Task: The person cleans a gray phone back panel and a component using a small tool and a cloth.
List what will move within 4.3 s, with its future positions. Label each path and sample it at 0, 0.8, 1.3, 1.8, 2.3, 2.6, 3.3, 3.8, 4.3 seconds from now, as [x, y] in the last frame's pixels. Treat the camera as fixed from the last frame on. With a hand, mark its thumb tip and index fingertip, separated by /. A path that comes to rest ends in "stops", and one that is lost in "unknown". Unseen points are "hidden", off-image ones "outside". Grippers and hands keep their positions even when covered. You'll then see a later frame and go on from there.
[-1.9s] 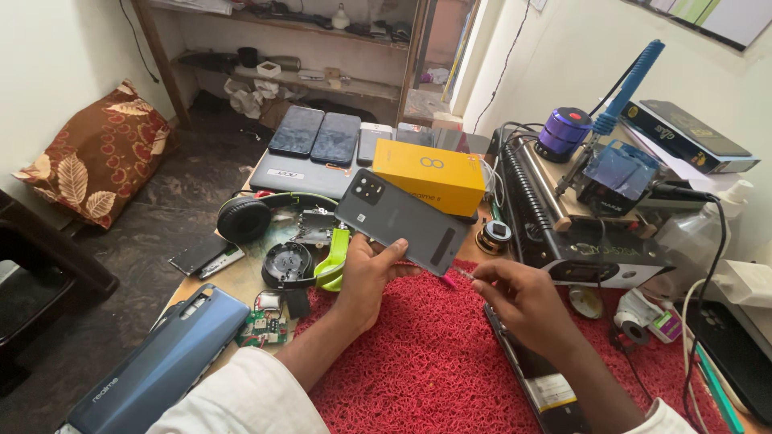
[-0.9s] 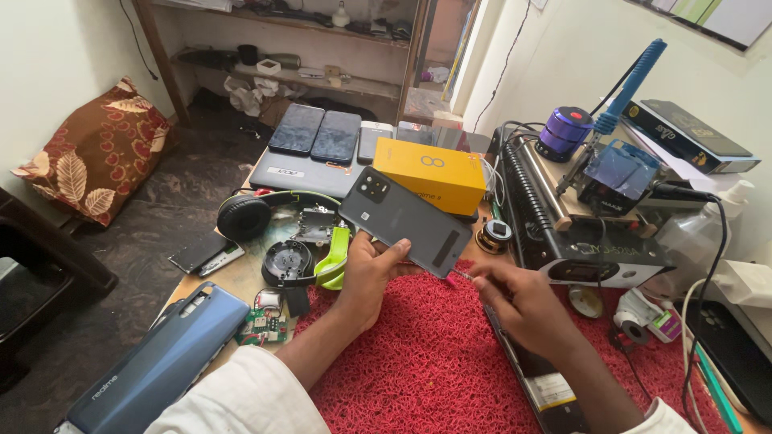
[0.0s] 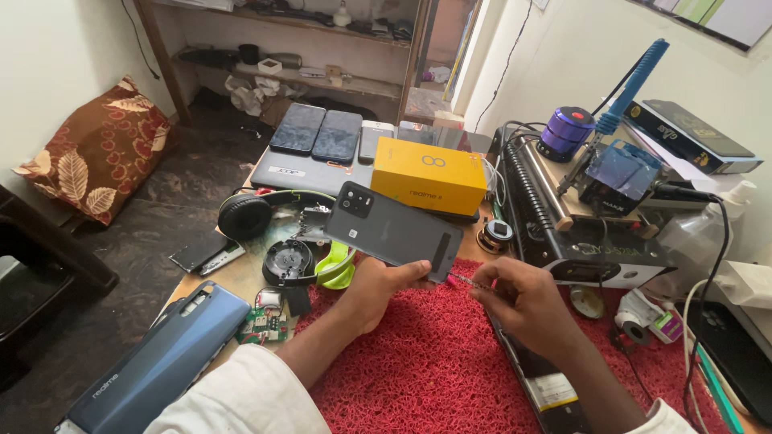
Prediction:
gray phone back panel: [393, 233] [394, 232] [394, 231] [394, 227] [396, 231] [399, 231] [398, 233] [398, 233] [461, 356]
metal tweezers: [473, 283] [477, 282] [471, 283] [468, 281] [468, 281] [472, 282] [471, 282] [472, 284] [495, 285]
left hand: [425, 262]/[428, 256] [426, 262]/[429, 255] [429, 265]/[431, 252] [425, 259]/[428, 249] [426, 260]/[426, 249] [428, 261]/[428, 249] [428, 263]/[428, 254] [428, 266]/[429, 255] [429, 330]/[415, 345]
right hand: [474, 295]/[479, 287] [477, 292]/[477, 281] [476, 294]/[479, 287] [469, 292]/[471, 286] [472, 292]/[468, 285] [471, 293]/[466, 275] [475, 288]/[469, 280] [472, 296]/[475, 285] [498, 267]/[493, 257]

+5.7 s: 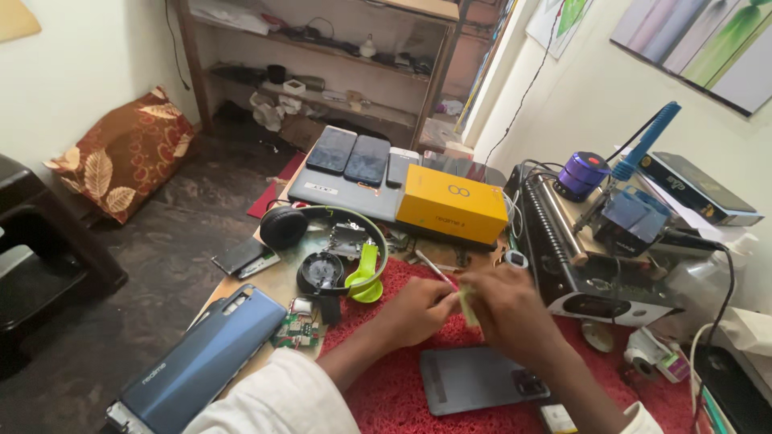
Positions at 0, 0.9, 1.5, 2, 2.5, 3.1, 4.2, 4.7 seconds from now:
metal tweezers: hidden [469, 339] [473, 336] [466, 312] [463, 320] [466, 302] [438, 261] [440, 260]
yellow-green cloth: [468, 306] [492, 366] [507, 365] [552, 330] [518, 360] [489, 334] [518, 329] [565, 339]
pink and white stick tool: [435, 269] [435, 269] [435, 269] [435, 269] [435, 269] [435, 269] [435, 269] [456, 283]
left hand: [454, 296]/[451, 306] [458, 341]/[446, 340] [460, 340]/[448, 339] [451, 318]/[444, 323] [452, 321]/[445, 324] [478, 324]/[470, 311] [436, 272]/[446, 268] [435, 274]/[450, 278]
right hand: [472, 296]/[467, 278] [481, 352]/[479, 345] [492, 347]/[497, 354] [548, 303]/[522, 312] [527, 332]/[510, 321] [503, 306]/[495, 303] [495, 327]/[500, 310] [461, 329]/[449, 303]

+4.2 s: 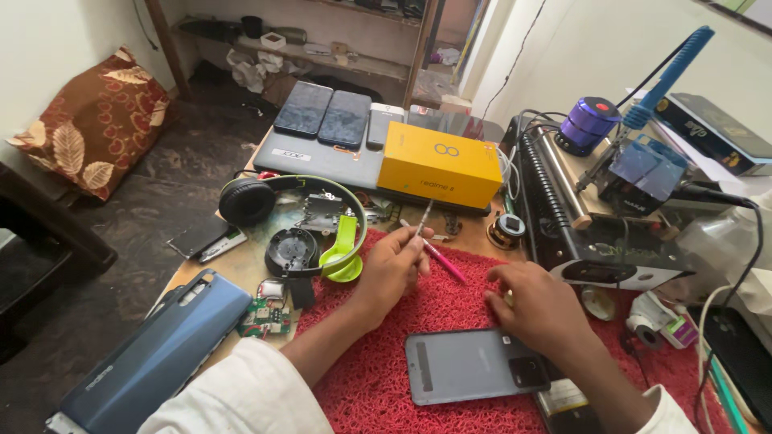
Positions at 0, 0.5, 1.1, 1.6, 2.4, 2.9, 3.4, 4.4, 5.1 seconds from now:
metal tweezers: [421, 227] [423, 226] [427, 232] [441, 255] [433, 287] [435, 279] [436, 281] [439, 288] [447, 288]
yellow-green cloth: [508, 297] [558, 305] stops
pink and white stick tool: [437, 256] [427, 256] [473, 234] [543, 255] [497, 335] [512, 328] [506, 317] [484, 308] [503, 335]
left hand: [418, 240]/[431, 234] [418, 241]/[435, 244] [423, 243]/[429, 241] [445, 263]/[448, 267] [441, 270]/[463, 267] [439, 266]/[462, 258] [440, 267]/[461, 263] [450, 281]/[467, 265] [450, 272]/[469, 266]
right hand: [485, 294]/[491, 276] [448, 298]/[435, 271] [495, 265]/[489, 247] [506, 260]/[505, 250] [471, 296]/[475, 292] [475, 301]/[477, 291] [477, 307]/[478, 289] [460, 302]/[471, 291] [475, 310]/[473, 290]

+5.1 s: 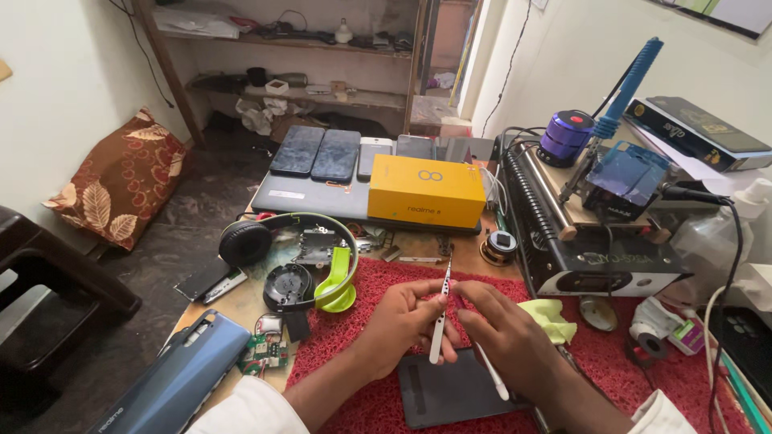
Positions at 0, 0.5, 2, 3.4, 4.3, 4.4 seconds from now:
gray phone back panel: [458, 388] [458, 388] [486, 387] [498, 420] stops
metal tweezers: [442, 312] [446, 316] [483, 357] [456, 321] [460, 307] [458, 308]
pink and white stick tool: [486, 358] [486, 354] [536, 315] [428, 319] stops
left hand: [442, 297]/[462, 289] [449, 304]/[467, 289] [481, 359]/[496, 344] [448, 338]/[461, 320] [448, 322]/[452, 311] [449, 320]/[453, 309]
right hand: [470, 333]/[465, 313] [468, 333]/[467, 311] [521, 266]/[522, 264] [473, 315]/[468, 307] outside outside

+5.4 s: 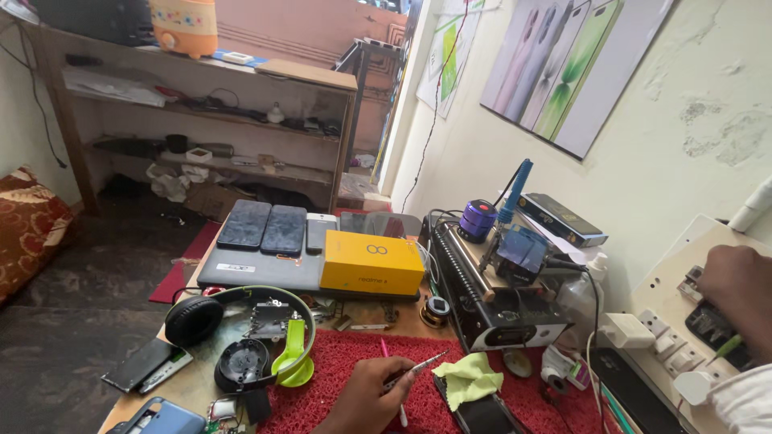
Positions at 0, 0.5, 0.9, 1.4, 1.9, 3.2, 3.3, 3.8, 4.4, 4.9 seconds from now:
metal tweezers: [417, 368] [402, 355] [367, 352] [380, 343] [416, 348] [395, 361] stops
small flat metal blade: hidden [668, 241] [437, 349] [441, 367] [444, 325] hidden hidden hidden hidden hidden
left hand: [410, 377]/[412, 376] [400, 364]/[404, 360] [368, 360]/[371, 352] [376, 357]/[382, 346] [413, 360]/[421, 349] [395, 368]/[404, 361] stops
right hand: [704, 275]/[714, 271] [682, 265]/[689, 262] [440, 359]/[436, 344] [445, 378]/[442, 356] [451, 332]/[448, 318] [413, 348]/[408, 342] [414, 348]/[408, 342] [414, 350]/[409, 344] [410, 358]/[406, 352] [416, 352]/[410, 349]

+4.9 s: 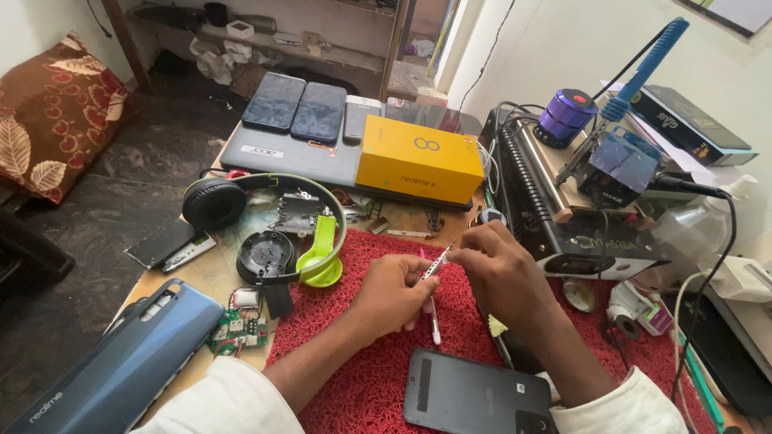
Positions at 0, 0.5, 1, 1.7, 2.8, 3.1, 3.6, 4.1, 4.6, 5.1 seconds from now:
metal tweezers: [433, 268] [427, 268] [426, 262] [438, 259] [443, 260] [440, 274] [433, 249] [436, 256] [437, 265] [441, 260]
small flat metal blade: hidden [448, 254] [453, 246] [466, 248] [479, 240] [552, 214] [479, 239] [473, 243] stops
left hand: [435, 280]/[442, 273] [434, 281]/[438, 272] [434, 271]/[433, 262] [438, 270]/[433, 289] [433, 274]/[439, 292] [432, 279]/[441, 294] [424, 261]/[441, 278] [430, 268]/[444, 281] [438, 278]/[448, 283] [440, 276]/[452, 276]
right hand: [461, 261]/[454, 257] [461, 266]/[450, 255] [462, 249]/[444, 259] [471, 248]/[458, 252] [485, 235]/[478, 241] [570, 204]/[560, 209] [477, 244]/[470, 254] [471, 245]/[463, 255] stops

